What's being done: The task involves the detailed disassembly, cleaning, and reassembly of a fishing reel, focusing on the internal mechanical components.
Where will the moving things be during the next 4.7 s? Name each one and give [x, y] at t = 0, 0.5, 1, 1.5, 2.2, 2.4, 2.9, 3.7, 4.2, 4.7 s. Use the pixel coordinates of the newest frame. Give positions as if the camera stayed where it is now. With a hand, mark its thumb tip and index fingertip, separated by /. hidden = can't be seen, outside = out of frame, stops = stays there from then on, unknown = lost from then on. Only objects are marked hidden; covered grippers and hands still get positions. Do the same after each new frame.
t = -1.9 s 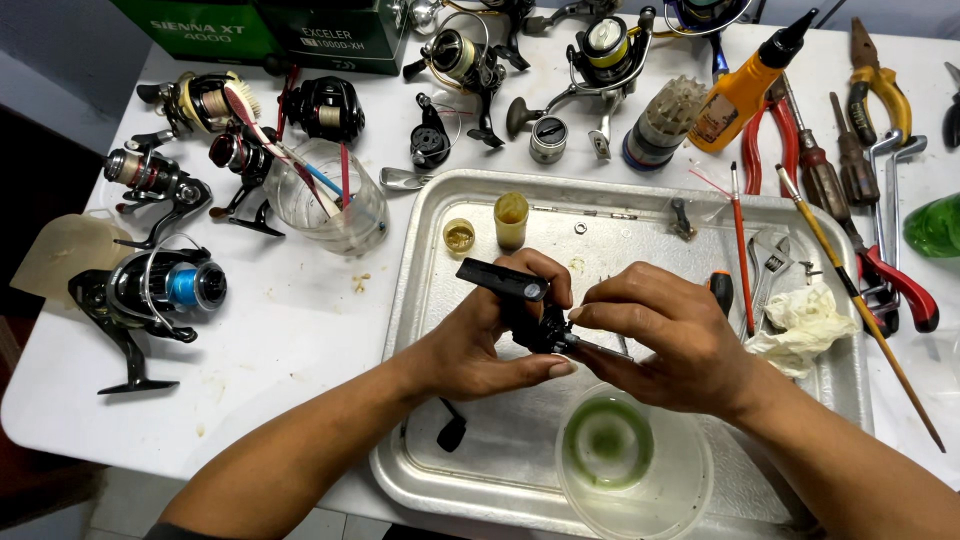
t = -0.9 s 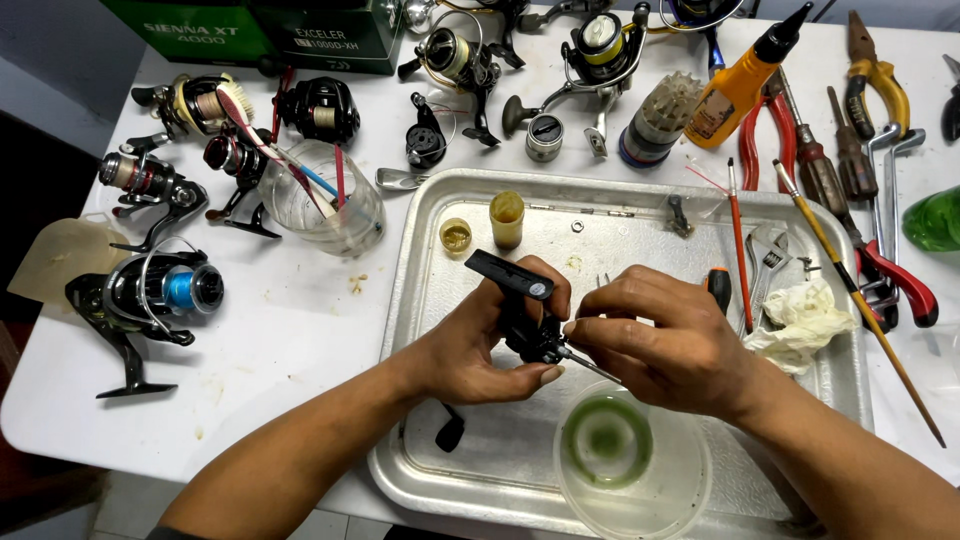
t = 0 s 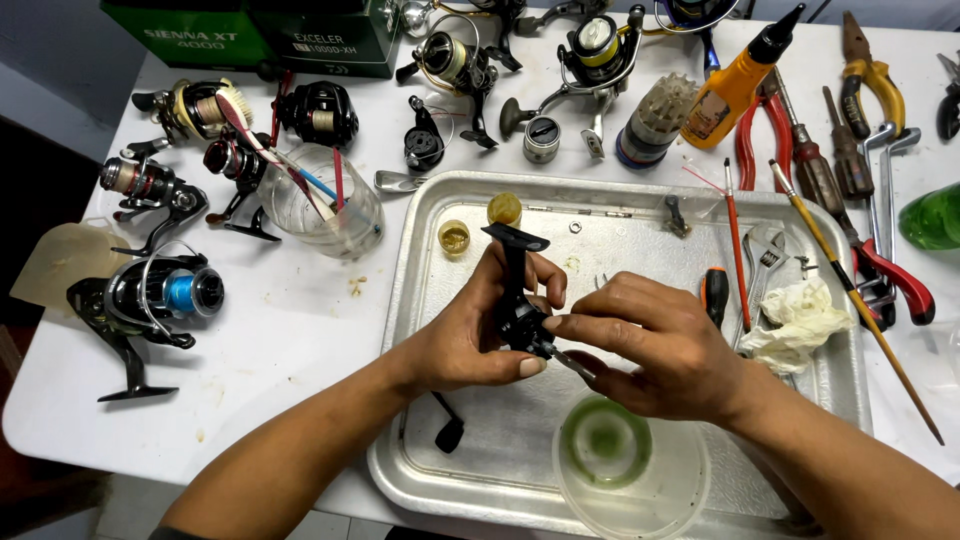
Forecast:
black fishing reel body: [522, 318] [518, 315] [519, 315] [514, 313] [517, 317] [531, 326] [547, 331] [558, 334] [554, 326] [553, 318]
left hand: [539, 362]/[540, 290] [537, 359]/[535, 287] [536, 359]/[540, 285] [522, 356]/[525, 286] [505, 349]/[530, 304] [523, 365]/[546, 315] [530, 349]/[591, 271] [530, 342]/[590, 274] [531, 354]/[579, 264] [545, 353]/[578, 262]
right hand: [564, 358]/[551, 323] [561, 357]/[540, 322] [564, 355]/[556, 325] [566, 358]/[555, 330] [556, 368]/[564, 320] [559, 368]/[560, 314] [557, 371]/[562, 318] [571, 376]/[573, 310] [586, 366]/[578, 319] [593, 334]/[582, 321]

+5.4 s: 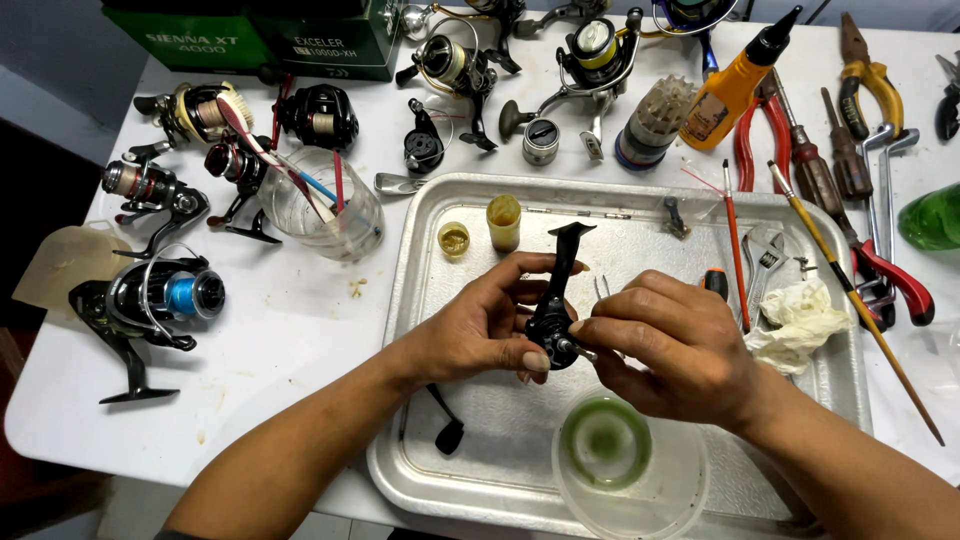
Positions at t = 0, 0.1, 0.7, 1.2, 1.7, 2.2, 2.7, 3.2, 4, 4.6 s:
black fishing reel body: [550, 322] [550, 322] [549, 323] [550, 323] [550, 323] [549, 324] [549, 324] [549, 322] [541, 312] [541, 306]
left hand: [544, 361]/[574, 267] [543, 359]/[575, 264] [541, 364]/[575, 270] [548, 370]/[574, 273] [545, 375]/[570, 274] [542, 365]/[569, 276] [543, 353]/[569, 278] [545, 362]/[574, 281] [545, 331]/[546, 276] [546, 332]/[545, 269]
right hand: [590, 339]/[581, 326] [594, 339]/[581, 327] [575, 361]/[577, 333] [576, 357]/[575, 337] [578, 364]/[578, 339] [577, 366]/[571, 341] [577, 366]/[571, 344] [573, 362]/[567, 341] [570, 350]/[568, 314] [584, 335]/[568, 310]

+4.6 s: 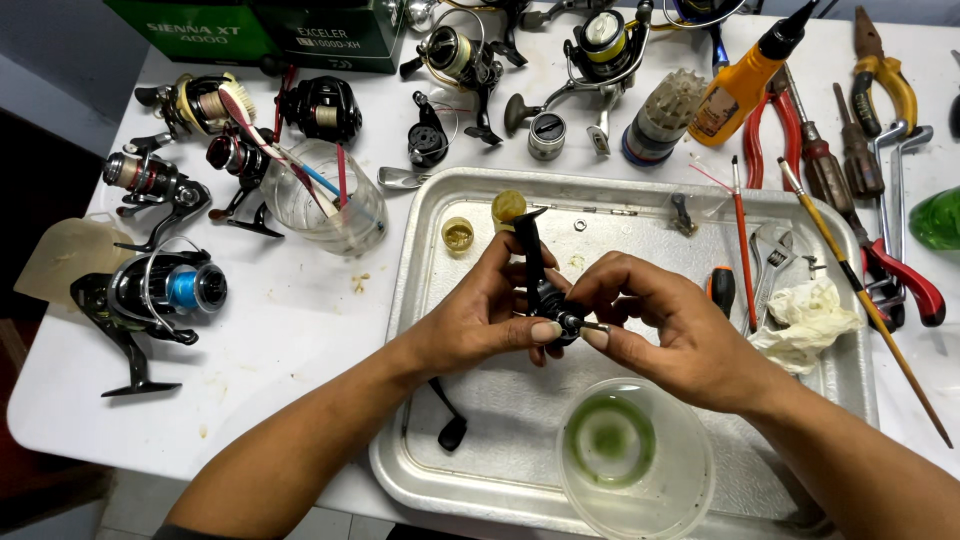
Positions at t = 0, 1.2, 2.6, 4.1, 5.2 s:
black fishing reel body: [546, 303] [547, 306] [546, 307] [536, 292] [523, 278]
left hand: [551, 330]/[550, 265] [546, 322]/[548, 269] [548, 330]/[549, 275] [564, 338]/[539, 272] [551, 319]/[513, 259]
right hand: [590, 333]/[573, 307] [586, 336]/[591, 324] [581, 344]/[588, 327] [588, 308]/[589, 306] [580, 320]/[568, 275]

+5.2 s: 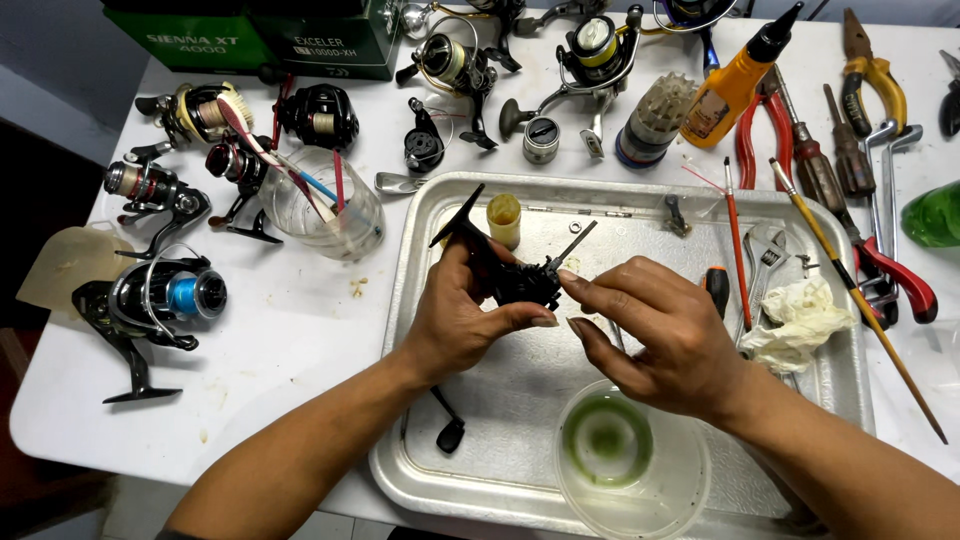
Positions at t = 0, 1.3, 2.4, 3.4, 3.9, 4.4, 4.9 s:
black fishing reel body: [518, 280] [540, 330] [528, 302] [528, 302] [516, 282] [513, 300] [511, 300]
left hand: [545, 320]/[507, 262] [535, 377]/[537, 308] [559, 352]/[530, 290] [553, 352]/[527, 271] [529, 318]/[514, 249] [516, 332]/[528, 257] [515, 335]/[527, 256]
right hand: [574, 321]/[561, 276] [578, 371]/[591, 326] [577, 310]/[578, 296] [581, 310]/[586, 297] [609, 312]/[604, 305] [598, 306]/[590, 308] [590, 307]/[584, 311]

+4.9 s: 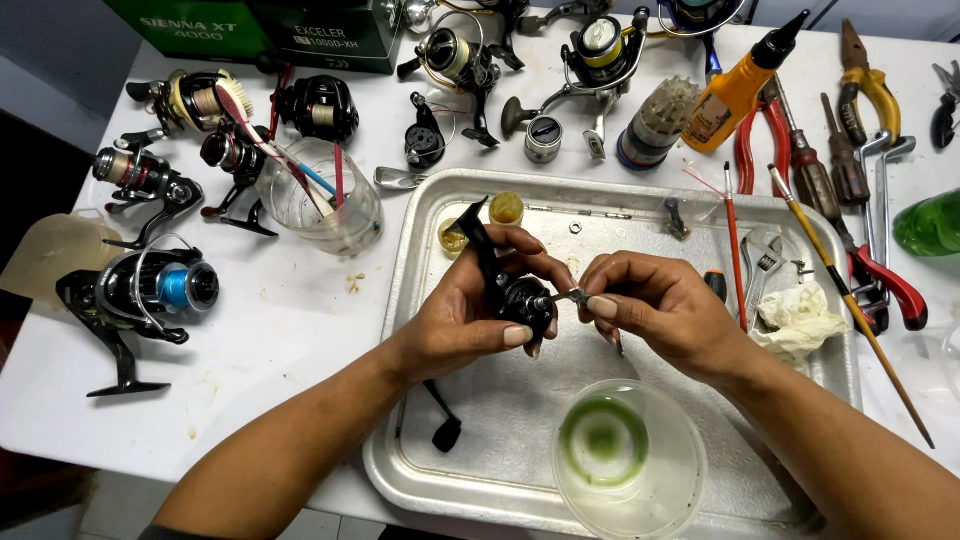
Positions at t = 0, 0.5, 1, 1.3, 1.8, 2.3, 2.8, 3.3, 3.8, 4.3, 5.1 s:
black fishing reel body: [518, 297] [511, 287] [510, 285] [504, 280] [506, 283] [508, 286] [510, 289] [517, 290] [526, 295] [523, 292] [518, 291]
small metal reel part: [578, 297] [567, 314] [559, 318] [558, 316] [557, 316] [559, 320] [560, 320] [565, 311] [569, 296] [572, 293] [576, 288]
left hand: [522, 332]/[534, 253] [541, 329]/[527, 211] [552, 322]/[501, 182] [548, 310]/[486, 171] [549, 319]/[491, 175] [548, 322]/[497, 177] [552, 322]/[506, 184] [555, 333]/[519, 195] [558, 325]/[560, 249] [555, 322]/[554, 247] [554, 315]/[518, 196]
right hand: [594, 306]/[587, 310] [585, 314]/[576, 318] [571, 319]/[564, 333] [559, 330]/[563, 305] [570, 318]/[562, 318] [567, 322]/[563, 317] [568, 322]/[562, 318] [571, 315]/[569, 313] [580, 304]/[578, 302] [584, 301]/[583, 299] [592, 300]/[589, 285]

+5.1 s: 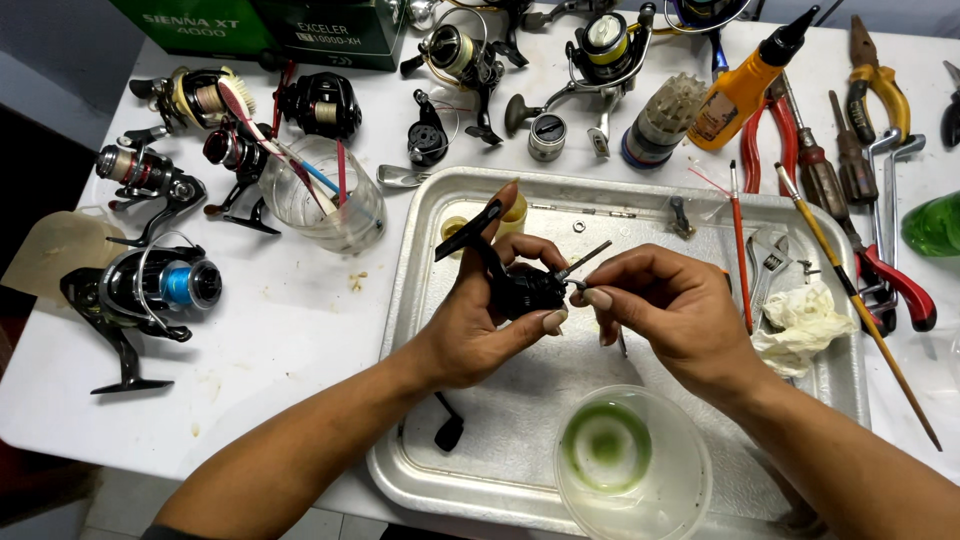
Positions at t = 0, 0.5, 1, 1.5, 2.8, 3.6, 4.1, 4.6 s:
black fishing reel body: [521, 289] [515, 287] [515, 288] [514, 289] [488, 314] [490, 305] stops
left hand: [557, 314]/[521, 194] [554, 314]/[504, 181] [552, 320]/[510, 185] [546, 318]/[505, 180] [490, 324]/[543, 264] [500, 327]/[542, 242] stops
right hand: [595, 299]/[592, 284] [597, 301]/[591, 283] [595, 304]/[589, 286] [592, 309]/[585, 289] [594, 322]/[581, 303] stops

